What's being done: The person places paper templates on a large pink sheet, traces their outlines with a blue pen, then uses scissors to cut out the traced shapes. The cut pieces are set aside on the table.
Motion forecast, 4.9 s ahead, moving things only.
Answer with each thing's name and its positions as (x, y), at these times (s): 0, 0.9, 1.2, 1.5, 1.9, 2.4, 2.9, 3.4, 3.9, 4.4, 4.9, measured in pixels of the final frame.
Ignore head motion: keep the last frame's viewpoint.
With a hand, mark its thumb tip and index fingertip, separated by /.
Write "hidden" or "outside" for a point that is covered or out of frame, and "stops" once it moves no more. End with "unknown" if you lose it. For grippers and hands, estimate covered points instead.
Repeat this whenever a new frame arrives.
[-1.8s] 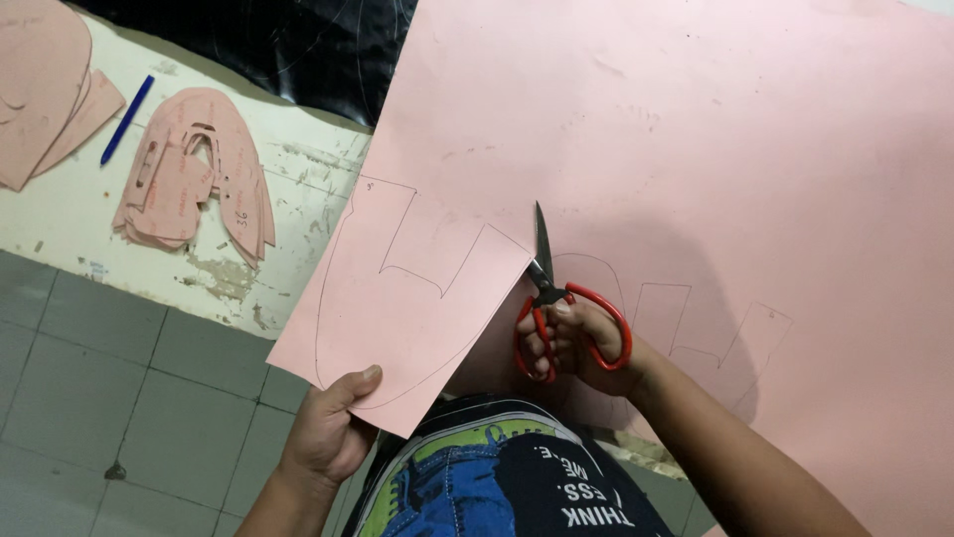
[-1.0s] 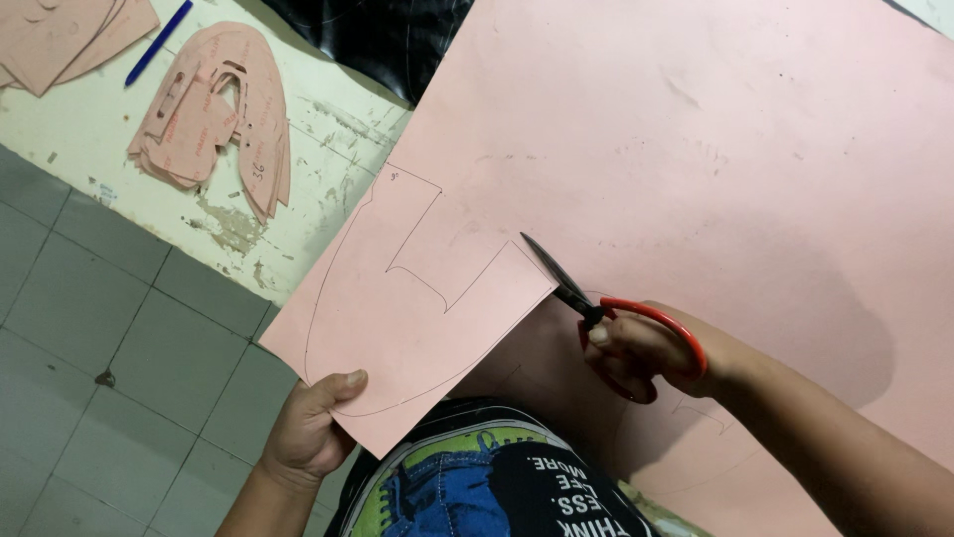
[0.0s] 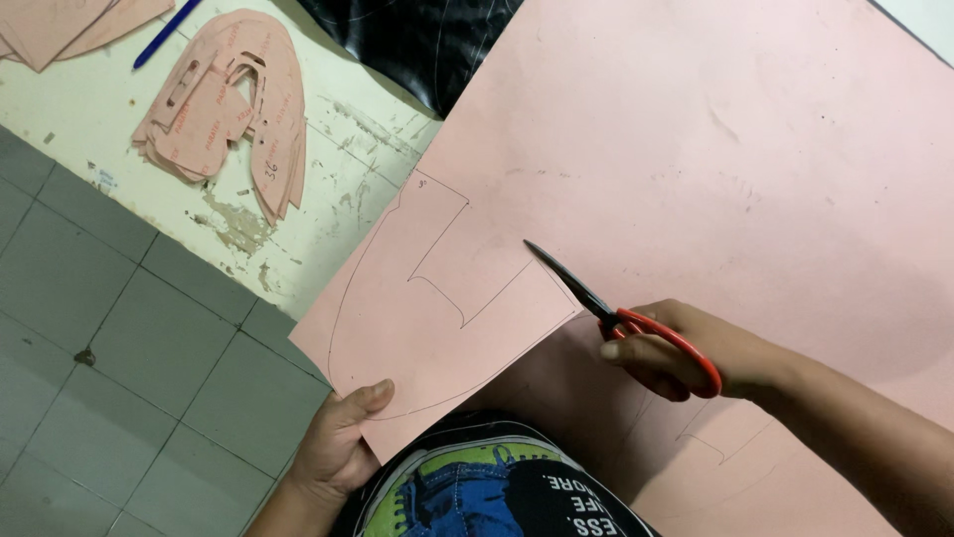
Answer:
red-handled scissors: (614, 319) (591, 294) (591, 294) (581, 285) (580, 287) (553, 250) (544, 228) (518, 211) (523, 216) (678, 350) (625, 386)
pink piece with traced U-shaped outline: (425, 316) (437, 318) (441, 317) (445, 318) (444, 312) (447, 310) (448, 311) (442, 310) (441, 321) (495, 326) (554, 254)
left hand: (384, 382)/(408, 356) (391, 384)/(414, 354) (391, 382)/(417, 352) (390, 386)/(420, 362) (389, 384)/(422, 361) (386, 380)/(423, 356) (385, 380)/(423, 357) (375, 380)/(416, 353) (356, 388)/(399, 348) (406, 357)/(435, 325) (445, 293)/(468, 257)
right hand: (600, 342)/(630, 366) (594, 324)/(639, 351) (593, 322)/(627, 341) (588, 313)/(615, 337) (573, 305)/(573, 330) (548, 264)/(573, 308) (544, 246)/(576, 284) (509, 228)/(545, 261) (506, 223)/(521, 244) (646, 378)/(619, 351) (566, 388)/(568, 379)

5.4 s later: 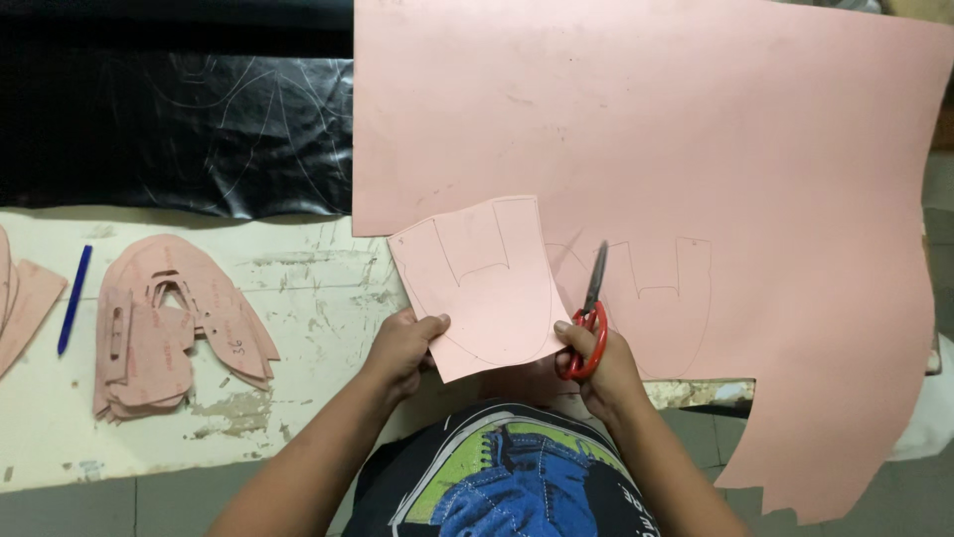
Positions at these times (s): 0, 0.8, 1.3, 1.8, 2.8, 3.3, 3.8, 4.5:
red-handled scissors: (589, 315) (620, 276) (559, 268) (592, 284) (527, 273) (580, 277) (540, 339) (533, 334)
pink piece with traced U-shaped outline: (477, 289) (479, 288) (501, 284) (494, 222) (488, 287) (465, 216) (454, 127) (483, 148)
left hand: (447, 316)/(448, 318) (417, 287)/(438, 281) (466, 311)/(462, 306) (463, 288)/(486, 276) (463, 311)/(472, 319) (441, 290)/(444, 265) (437, 218)/(435, 185) (467, 242)/(474, 219)
right hand: (561, 327)/(565, 329) (587, 299)/(596, 287) (564, 281)/(581, 277) (554, 296)/(562, 303) (510, 298)/(543, 291) (554, 312)/(578, 291) (516, 373)/(526, 345) (516, 355)/(520, 340)

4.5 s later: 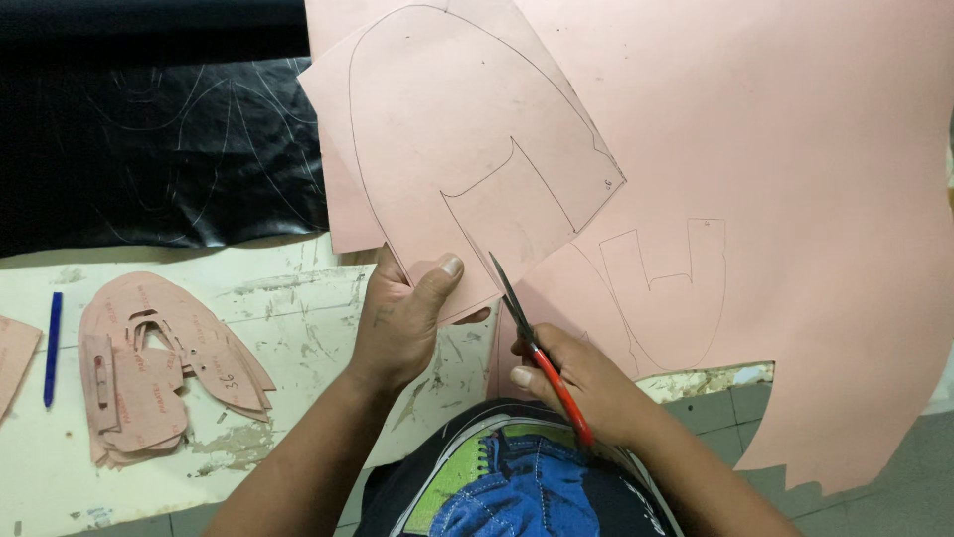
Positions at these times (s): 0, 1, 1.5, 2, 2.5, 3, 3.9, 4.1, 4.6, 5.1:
red-handled scissors: (535, 348) (530, 343) (528, 345) (533, 346) (553, 360) (596, 353) (558, 300) (545, 295) (523, 272) (520, 255)
pink piece with traced U-shaped outline: (459, 154) (456, 180) (447, 202) (470, 220) (453, 228) (478, 253) (515, 288) (508, 288) (506, 321) (530, 336)
left hand: (451, 263)/(458, 233) (439, 264)/(443, 237) (424, 266)/(427, 236) (422, 269)/(433, 247) (452, 305)/(466, 286) (407, 307)/(422, 287) (393, 295)/(373, 267) (403, 257)/(386, 211) (427, 263)/(444, 226) (454, 289)/(455, 265)
right hand: (517, 374)/(521, 353) (517, 374)/(542, 378) (519, 381)/(549, 383) (532, 382)/(516, 366) (524, 362)/(531, 380) (560, 367)/(574, 385) (589, 377)/(575, 347) (587, 367)/(575, 347) (561, 332)/(548, 311) (545, 345)/(537, 328)

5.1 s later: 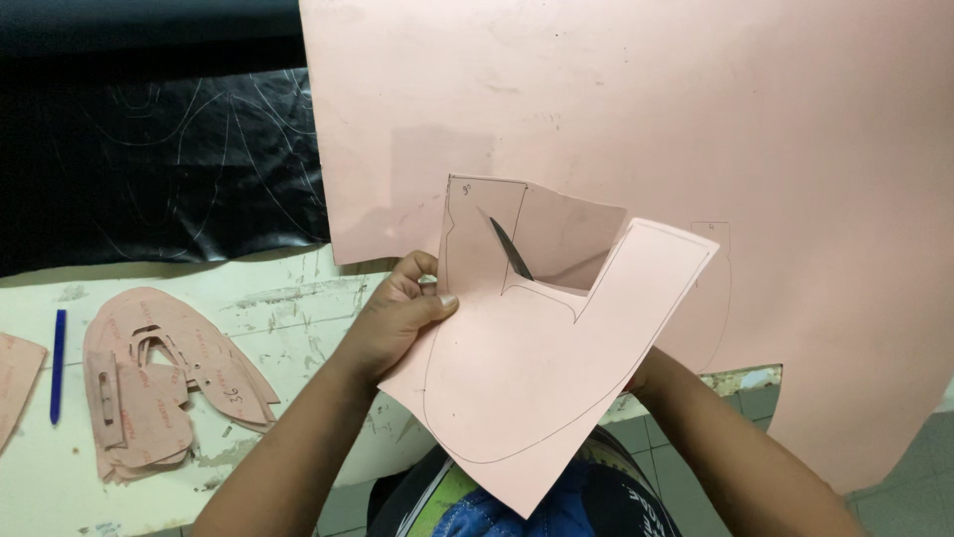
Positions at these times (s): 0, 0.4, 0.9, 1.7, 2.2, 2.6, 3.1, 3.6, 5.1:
red-handled scissors: (519, 263) (515, 248) (504, 258) (488, 266) (620, 280) (639, 294) (608, 303) (575, 313) (563, 344)
pink piece with traced U-shaped outline: (529, 346) (544, 316) (568, 324) (564, 337) (492, 234) (521, 262) (445, 198) (452, 216) (406, 197)
left hand: (453, 300)/(454, 276) (480, 323)/(476, 302) (465, 285)/(467, 264) (446, 284)/(442, 262) (381, 281)/(371, 257) (411, 304)/(402, 277) (413, 303)/(400, 269) (472, 325)/(470, 305) (500, 264)/(490, 254)
right hand: (545, 352)/(537, 335) (525, 353)/(521, 339) (546, 352)/(545, 341) (537, 349)/(542, 347) (619, 282)/(595, 296) (600, 311)/(619, 317) (568, 331)/(577, 325) (558, 343)/(560, 332) (536, 375)/(544, 350)

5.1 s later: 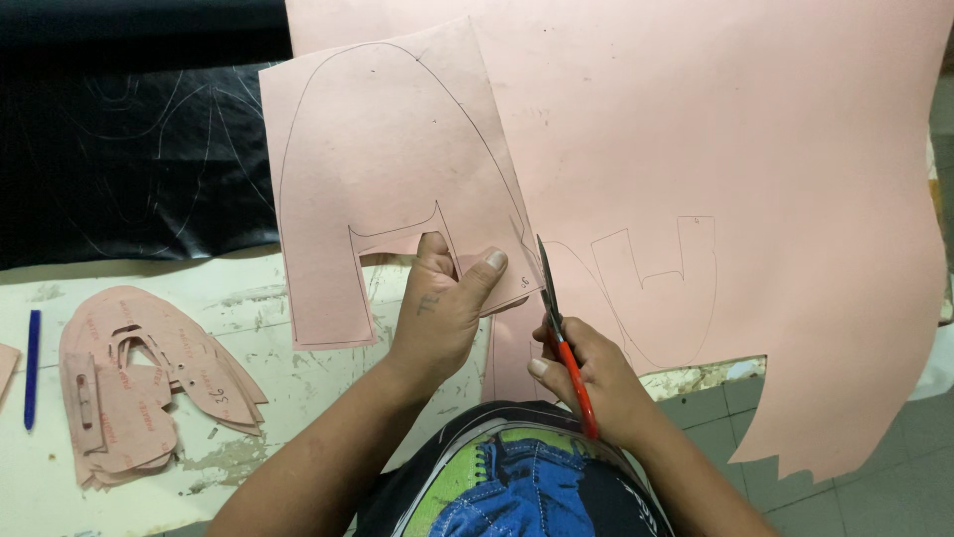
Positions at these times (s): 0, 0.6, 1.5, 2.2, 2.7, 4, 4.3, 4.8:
pink piece with traced U-shaped outline: (400, 186) (399, 188) (384, 210) (405, 226) (400, 231) (416, 240) (439, 255) (440, 259)
left hand: (496, 254)/(485, 244) (492, 253)/(481, 247) (478, 242)/(482, 258) (495, 264)/(512, 269) (468, 249)/(489, 254) (456, 254)/(490, 266) (478, 275)/(513, 295) (479, 279)/(511, 300)
right hand: (533, 367)/(539, 342) (532, 364)/(540, 345) (531, 366)/(540, 365) (534, 364)/(546, 367) (526, 367)/(540, 370) (525, 364)/(530, 344) (526, 350)/(527, 323) (536, 353)/(539, 349)

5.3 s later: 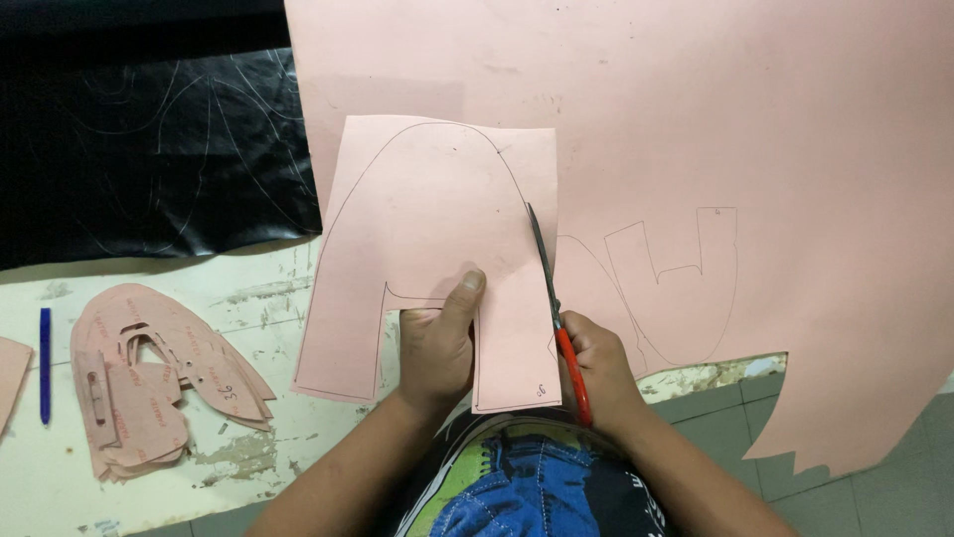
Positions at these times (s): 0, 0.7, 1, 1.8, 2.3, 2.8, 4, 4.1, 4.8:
red-handled scissors: (558, 316) (563, 304) (562, 304) (564, 300) (568, 284) (570, 281) (580, 272) (580, 273) (578, 281)
pink piece with traced U-shaped outline: (435, 257) (447, 267) (445, 264) (455, 271) (461, 276) (464, 276) (462, 270) (460, 268) (453, 271)
left hand: (471, 274)/(499, 286) (472, 286)/(500, 319) (470, 285)/(498, 318) (475, 293)/(505, 322) (478, 297)/(510, 328) (478, 301)/(503, 338) (472, 304)/(490, 337) (470, 302)/(488, 333) (456, 306)/(472, 332)
right hand: (560, 349)/(554, 350) (557, 337)/(545, 331) (548, 330)/(550, 335) (552, 328)/(548, 329) (554, 308)/(552, 305) (552, 306)/(546, 297) (553, 296)/(555, 296) (554, 299)/(555, 296) (552, 307)/(554, 307)

